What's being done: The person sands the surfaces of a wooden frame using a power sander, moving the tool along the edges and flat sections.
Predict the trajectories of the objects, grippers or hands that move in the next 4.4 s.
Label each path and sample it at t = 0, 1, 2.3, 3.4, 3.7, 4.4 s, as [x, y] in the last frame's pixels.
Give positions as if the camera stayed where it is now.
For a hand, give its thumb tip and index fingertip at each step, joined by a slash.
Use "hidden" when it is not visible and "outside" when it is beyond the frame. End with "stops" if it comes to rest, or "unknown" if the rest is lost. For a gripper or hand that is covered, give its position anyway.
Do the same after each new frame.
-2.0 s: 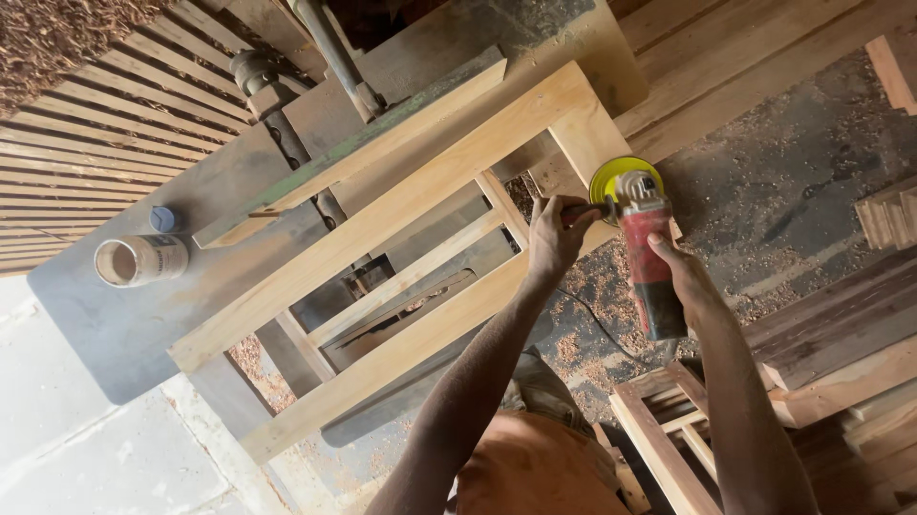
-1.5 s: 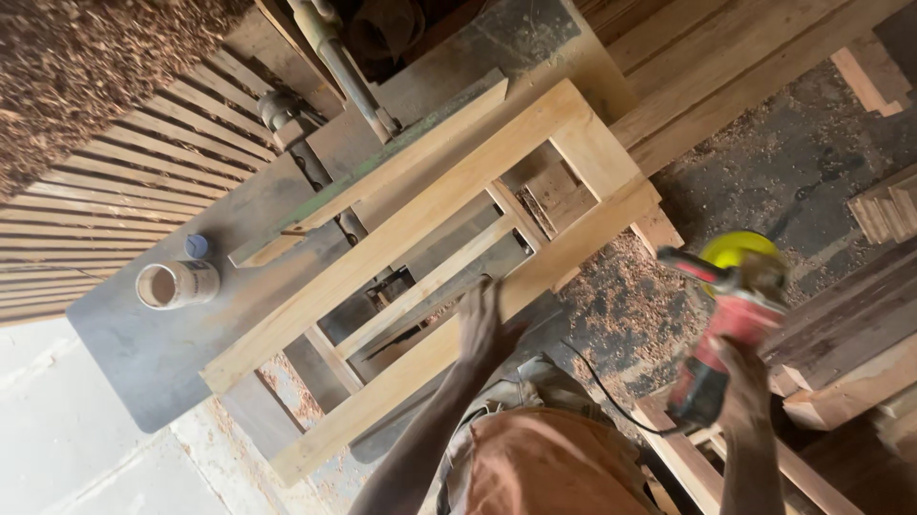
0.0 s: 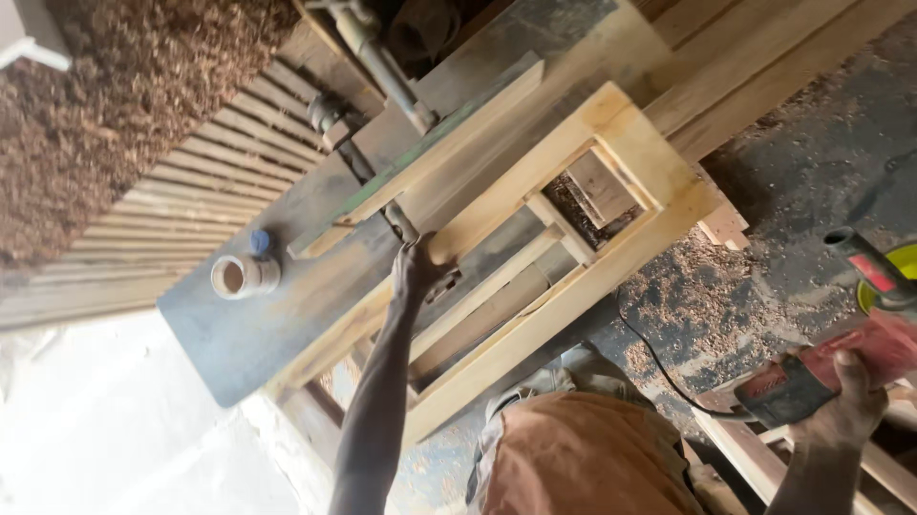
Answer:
red angle grinder with yellow sanding disc: [855, 352] [402, 425] [405, 393] [421, 364] [443, 353] [535, 305]
light wooden frame: [473, 293] [521, 313] stops
left hand: [456, 259]/[437, 230] [381, 481]/[367, 484] [370, 421]/[355, 426] [387, 393]/[372, 394] [405, 377]/[391, 377] [484, 310]/[467, 305]
right hand: [831, 362]/[834, 343] [418, 448]/[423, 422] [404, 398]/[430, 385] [424, 366]/[446, 356] [448, 355]/[464, 346] [540, 306]/[555, 308]

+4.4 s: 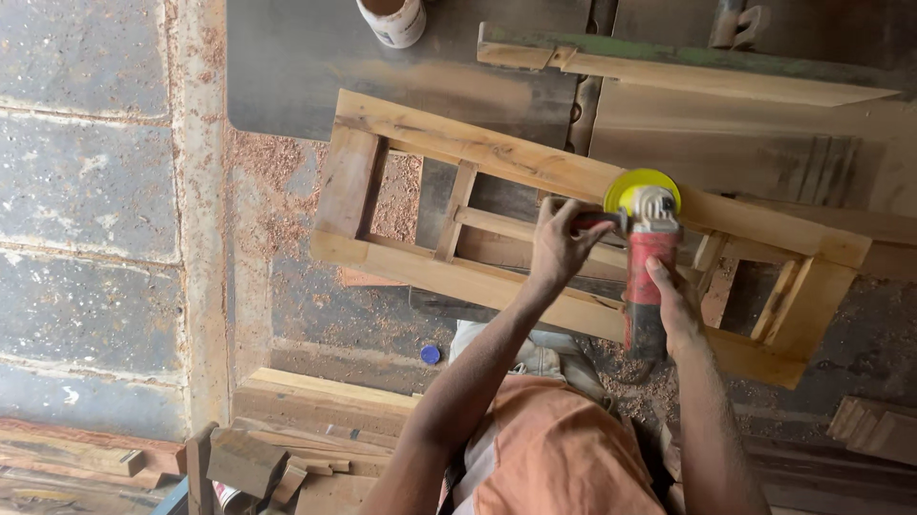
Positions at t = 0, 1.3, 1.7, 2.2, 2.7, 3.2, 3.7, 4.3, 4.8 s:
red angle grinder with yellow sanding disc: [651, 257] [529, 196] [597, 227] [714, 268] [834, 311] [901, 330] [855, 296] [754, 280] [703, 263]
left hand: [611, 224]/[595, 206] [477, 189]/[460, 179] [546, 211]/[529, 198] [677, 237]/[663, 220] [818, 273]/[803, 254] [895, 283]/[881, 260] [878, 240]/[878, 217] [767, 224]/[767, 205] [705, 205]/[703, 183]
right hand: [653, 262]/[639, 271] [530, 206]/[536, 225] [600, 235]/[592, 249] [718, 273]/[693, 279] [833, 314]/[793, 322] [908, 332]/[855, 343] [870, 305]/[809, 295] [766, 289]/[713, 282] [714, 272]/[667, 273]

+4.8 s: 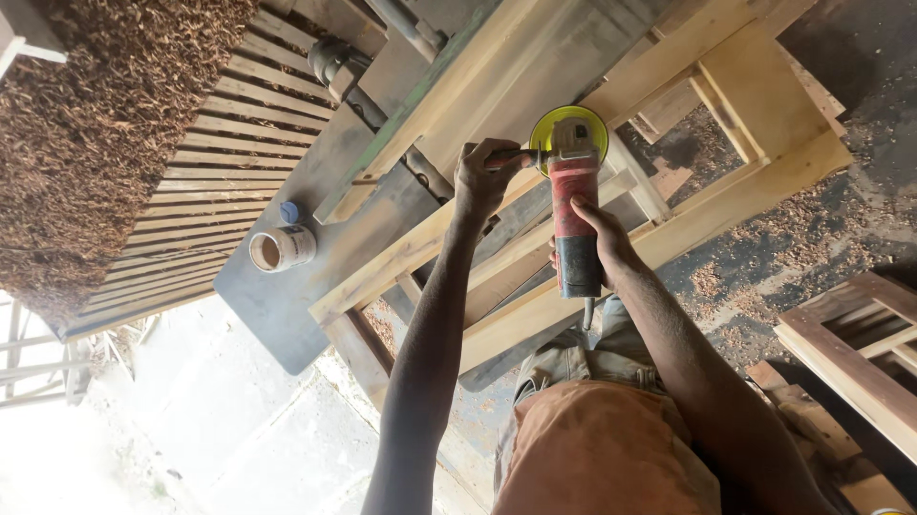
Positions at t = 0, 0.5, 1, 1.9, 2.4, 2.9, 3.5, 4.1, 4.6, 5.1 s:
red angle grinder with yellow sanding disc: [573, 195] [528, 216] [481, 249] [404, 309] [363, 333] [348, 315] [377, 325] [399, 325] [379, 388] [354, 364]
left hand: [526, 160]/[512, 147] [480, 185]/[468, 174] [435, 222]/[424, 212] [362, 294]/[353, 285] [324, 332]/[319, 328] [320, 344]/[314, 346] [353, 350]/[344, 352] [368, 353]/[356, 355] [368, 423]/[359, 428] [339, 394]/[333, 395]
right hand: [577, 198]/[562, 222] [529, 220]/[521, 241] [481, 254]/[479, 270] [401, 319]/[408, 335] [360, 345]/[374, 352] [342, 328]/[379, 322] [372, 331]/[404, 324] [402, 328]/[435, 321] [389, 405]/[408, 382] [351, 380]/[381, 359]

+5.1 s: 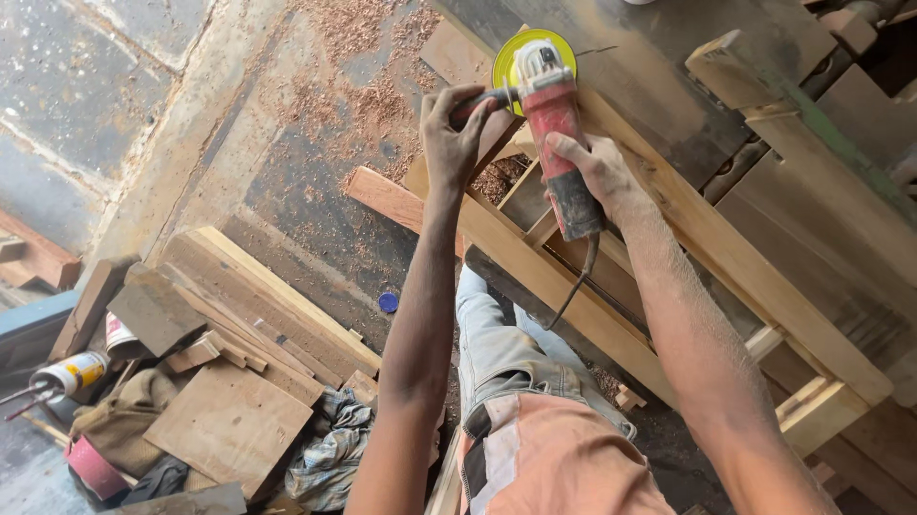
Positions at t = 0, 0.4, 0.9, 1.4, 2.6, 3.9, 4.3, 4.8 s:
red angle grinder with yellow sanding disc: [553, 126] [598, 176] [651, 220] [644, 220] [644, 261] [561, 115] [604, 193] [664, 255]
left hand: [490, 103]/[477, 89] [544, 147]/[534, 130] [604, 184]/[595, 165] [598, 186]/[586, 169] [597, 230]/[587, 213] [509, 85]/[488, 71] [555, 164]/[533, 148] [622, 223]/[600, 201]
right hand: [557, 140]/[553, 155] [600, 189]/[587, 198] [649, 237]/[631, 246] [642, 236]/[628, 249] [644, 280]/[627, 285] [556, 125]/[557, 148] [605, 207]/[598, 219] [666, 270]/[649, 279]

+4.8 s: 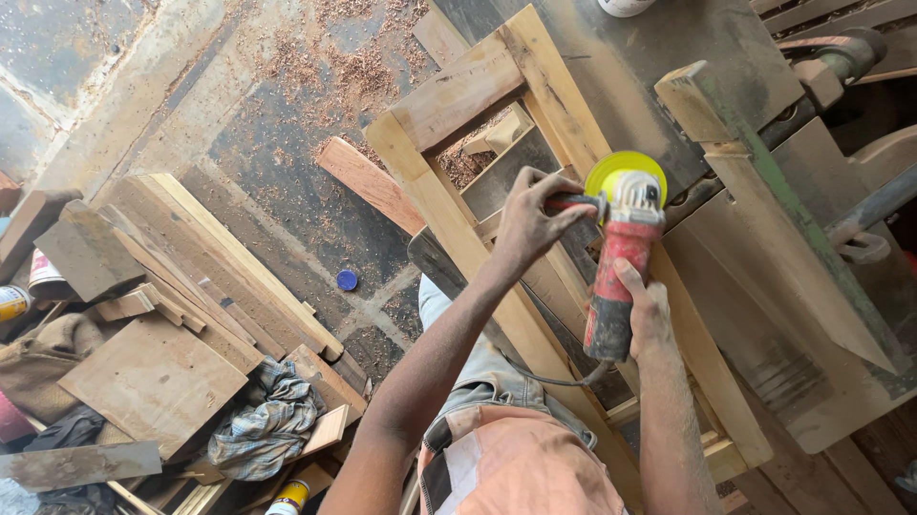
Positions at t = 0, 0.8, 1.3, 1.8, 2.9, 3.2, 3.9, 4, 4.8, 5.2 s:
red angle grinder with yellow sanding disc: [625, 250] [550, 110] [559, 137] [586, 196] [602, 194] [576, 136] [530, 68] [537, 81] [625, 202] [687, 260]
left hand: [593, 212]/[576, 188] [503, 70]/[484, 62] [511, 102]/[492, 86] [547, 157]/[530, 137] [566, 152]/[547, 131] [533, 93]/[514, 77] [472, 28]/[458, 15] [480, 41]/[464, 28] [584, 166]/[571, 144] [665, 219]/[655, 197]
right hand: [624, 265]/[606, 273] [546, 118]/[545, 136] [556, 148]/[549, 160] [586, 209]/[575, 209] [601, 203]/[586, 219] [573, 146]/[566, 166] [534, 60]/[519, 91] [545, 73]/[525, 97] [632, 205]/[604, 222] [684, 274]/[657, 273]

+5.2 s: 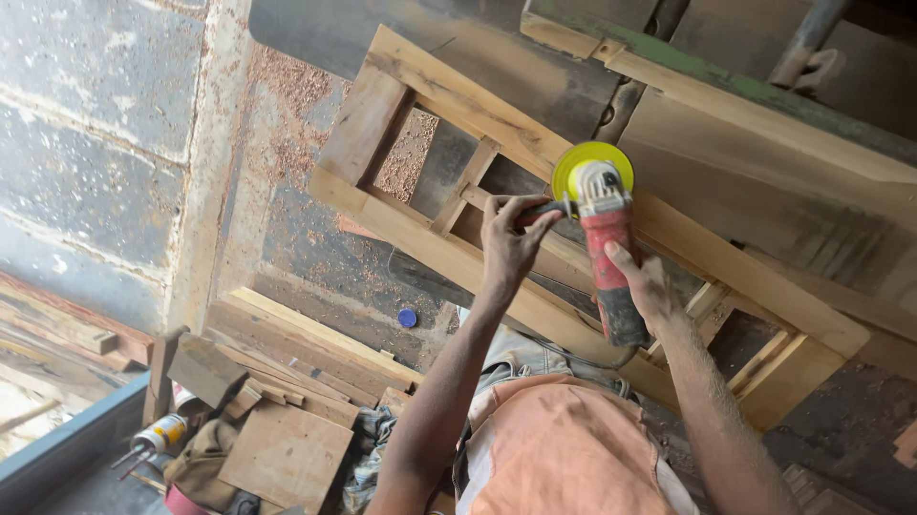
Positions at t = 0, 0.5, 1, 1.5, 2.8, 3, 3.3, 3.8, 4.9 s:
red angle grinder with yellow sanding disc: [608, 237] [744, 289] [630, 255] [399, 199] [494, 206] [537, 204] [544, 192] [449, 168] [435, 193]
light wooden frame: [573, 257] [575, 262] [614, 246] [618, 236] stops
left hand: [558, 213]/[544, 196] [526, 323]/[548, 292] [544, 300]/[554, 261] [416, 311]/[369, 243] [468, 281]/[460, 197] [496, 275]/[502, 187] [497, 266]/[507, 172] [424, 246]/[411, 162] [447, 277]/[406, 205]
right hand: [613, 251]/[603, 255] [713, 323]/[713, 298] [598, 282]/[598, 263] [372, 234]/[393, 211] [492, 219]/[489, 213] [540, 217]/[532, 212] [548, 202]/[533, 198] [448, 181]/[438, 178] [426, 207]/[429, 205]

